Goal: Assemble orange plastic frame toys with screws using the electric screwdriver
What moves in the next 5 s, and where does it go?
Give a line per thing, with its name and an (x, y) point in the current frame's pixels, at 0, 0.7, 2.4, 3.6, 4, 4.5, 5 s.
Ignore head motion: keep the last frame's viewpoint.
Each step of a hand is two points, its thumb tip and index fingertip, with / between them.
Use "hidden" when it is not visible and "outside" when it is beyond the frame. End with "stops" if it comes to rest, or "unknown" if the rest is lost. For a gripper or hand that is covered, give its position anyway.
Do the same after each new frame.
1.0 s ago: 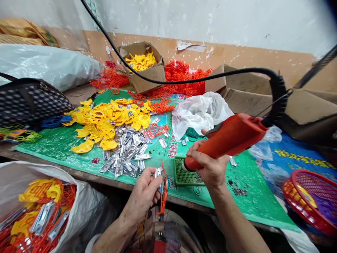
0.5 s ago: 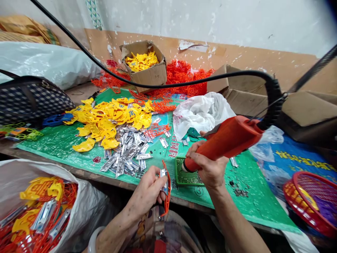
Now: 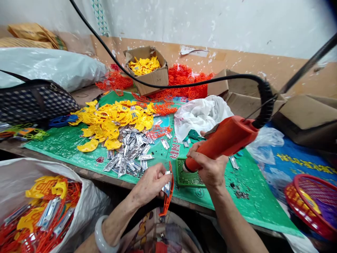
red electric screwdriver: (222, 142) (241, 144) (252, 148) (231, 105) stops
orange plastic toy frame: (168, 190) (167, 191) hidden (147, 184) (144, 182) (150, 177) (154, 180)
right hand: (191, 152)/(195, 151) (195, 167)/(208, 134) (188, 169)/(197, 145) (149, 142)/(152, 137) (146, 140)/(149, 138) (160, 171)/(160, 161) (162, 173)/(164, 172)

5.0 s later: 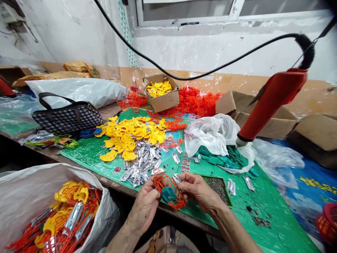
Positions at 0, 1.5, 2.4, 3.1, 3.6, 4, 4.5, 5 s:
orange plastic toy frame: (169, 191) (167, 194) (163, 191) (154, 190) (149, 188) (145, 182) (156, 181) (169, 181)
silver toy part: (176, 179) (171, 181) (178, 172) hidden hidden (171, 179) hidden hidden
silver toy part: hidden hidden hidden hidden hidden (166, 159) (162, 189) (172, 194)
left hand: (164, 193)/(165, 175) (165, 196)/(168, 178) (157, 199)/(161, 192) (143, 194)/(148, 195) (138, 193)/(143, 192) (136, 185)/(140, 184) (151, 178)/(162, 179) (168, 198)/(173, 190)
right hand: (177, 185)/(178, 185) (169, 187)/(170, 187) (180, 176)/(177, 172) (154, 165)/(162, 165) (157, 163)/(160, 163) (162, 162)/(166, 158) (162, 191)/(161, 192) (179, 194)/(174, 186)

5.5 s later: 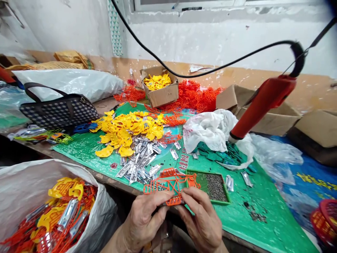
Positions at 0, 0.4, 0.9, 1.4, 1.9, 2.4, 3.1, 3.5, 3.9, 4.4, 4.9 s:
orange plastic toy frame: (172, 187) (172, 189) (176, 189) (174, 189) (179, 188) (178, 187) (178, 187) (178, 188) (177, 185) (179, 187) (177, 192)
left hand: (165, 206)/(175, 199) (165, 207)/(177, 201) (169, 206)/(179, 203) (170, 205)/(180, 204) (166, 204)/(174, 196) (165, 202)/(170, 199) (165, 200)/(173, 198) (167, 200)/(175, 204) (170, 196)/(169, 210) (171, 208)/(177, 214) (175, 215)/(177, 227)
right hand: (183, 205)/(181, 194) (184, 207)/(182, 198) (186, 208)/(184, 199) (185, 207)/(180, 200) (188, 208)/(184, 200) (185, 209)/(181, 200) (185, 208)/(180, 201) (186, 207)/(181, 202) (186, 201)/(181, 199) (186, 202)/(182, 205) (184, 206)/(183, 197)

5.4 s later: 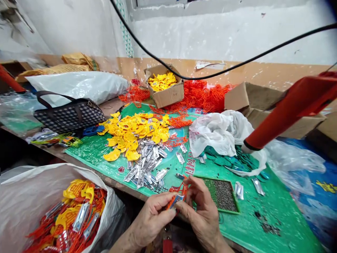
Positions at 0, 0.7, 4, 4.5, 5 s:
red electric screwdriver: (292, 109) (292, 109) (289, 157) (266, 160) (266, 163)
orange plastic toy frame: (178, 195) (185, 204) hidden hidden hidden
silver toy part: (177, 201) (184, 214) hidden hidden hidden
left hand: (177, 211)/(186, 212) (180, 225)/(186, 234) unknown
right hand: (179, 201)/(190, 179) (181, 215)/(201, 193) (217, 179)/(230, 148) (205, 179)/(209, 175) (202, 181)/(209, 173)

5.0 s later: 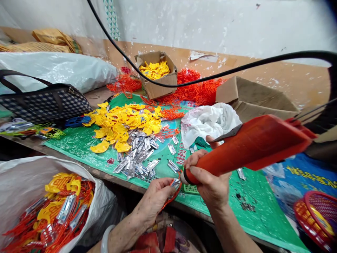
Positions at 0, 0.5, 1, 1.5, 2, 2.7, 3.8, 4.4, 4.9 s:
red electric screwdriver: (249, 148) (260, 154) (237, 154) (227, 156) (227, 157) (262, 149) (221, 149) (229, 164) (262, 170)
orange plastic toy frame: hidden (173, 193) (171, 185) (172, 184) (172, 185) (174, 185) (170, 193) (172, 188) (174, 185)
silver toy part: hidden (176, 183) (172, 176) (172, 177) (173, 182) stops
right hand: (190, 167)/(197, 160) (190, 170)/(197, 163) (195, 166)/(198, 165) (192, 168)/(195, 166) (190, 167)/(194, 166) (199, 166)/(205, 162) (179, 170)/(185, 157) (177, 181)/(181, 176) (192, 180)/(209, 151)

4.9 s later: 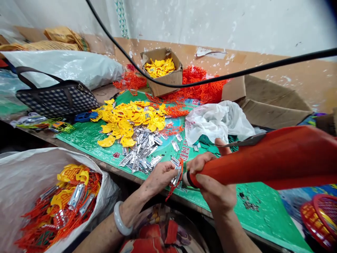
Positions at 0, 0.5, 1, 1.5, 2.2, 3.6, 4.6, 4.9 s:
red electric screwdriver: (266, 159) (270, 139) (275, 109) stops
orange plastic toy frame: (176, 179) (174, 173) (166, 171) (157, 167) (162, 175) (166, 169) (166, 171) (173, 172)
silver toy part: (176, 178) (168, 174) (162, 162) (157, 156) hidden hidden hidden hidden
yellow plastic toy part: hidden hidden hidden hidden (172, 159) (188, 175) stops
left hand: (182, 172)/(177, 177) (169, 171)/(168, 171) (158, 164)/(163, 166) (152, 168)/(153, 164) (159, 163)/(160, 160) (172, 187)/(189, 173) (174, 188)/(186, 173) (174, 192)/(189, 176)
right hand: (195, 173)/(214, 146) (218, 149)/(226, 148) (202, 147)/(222, 135) unknown

